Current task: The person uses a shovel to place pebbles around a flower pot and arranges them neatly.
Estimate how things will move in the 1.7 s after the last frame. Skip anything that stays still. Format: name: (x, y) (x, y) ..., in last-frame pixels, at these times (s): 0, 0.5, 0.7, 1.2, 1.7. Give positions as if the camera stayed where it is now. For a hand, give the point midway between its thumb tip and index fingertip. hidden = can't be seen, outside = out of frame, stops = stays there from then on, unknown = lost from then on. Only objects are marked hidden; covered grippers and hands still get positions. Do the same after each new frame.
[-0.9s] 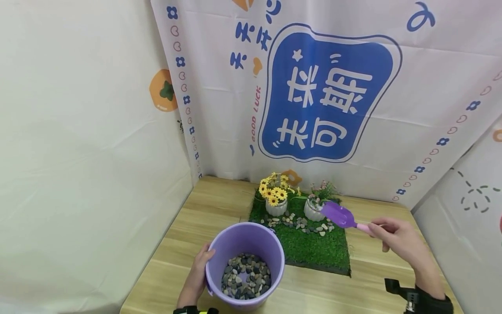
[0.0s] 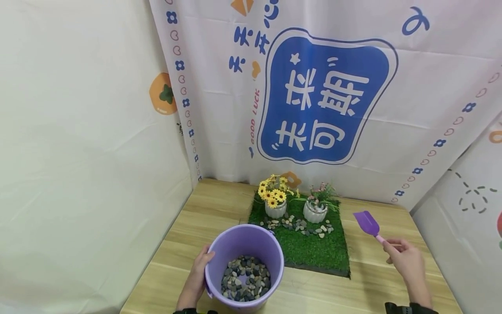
purple shovel with pink handle: (370, 227) (367, 236) (368, 238) (367, 239) (365, 241)
right hand: (377, 241) (372, 252) (371, 252) (365, 251) (363, 251)

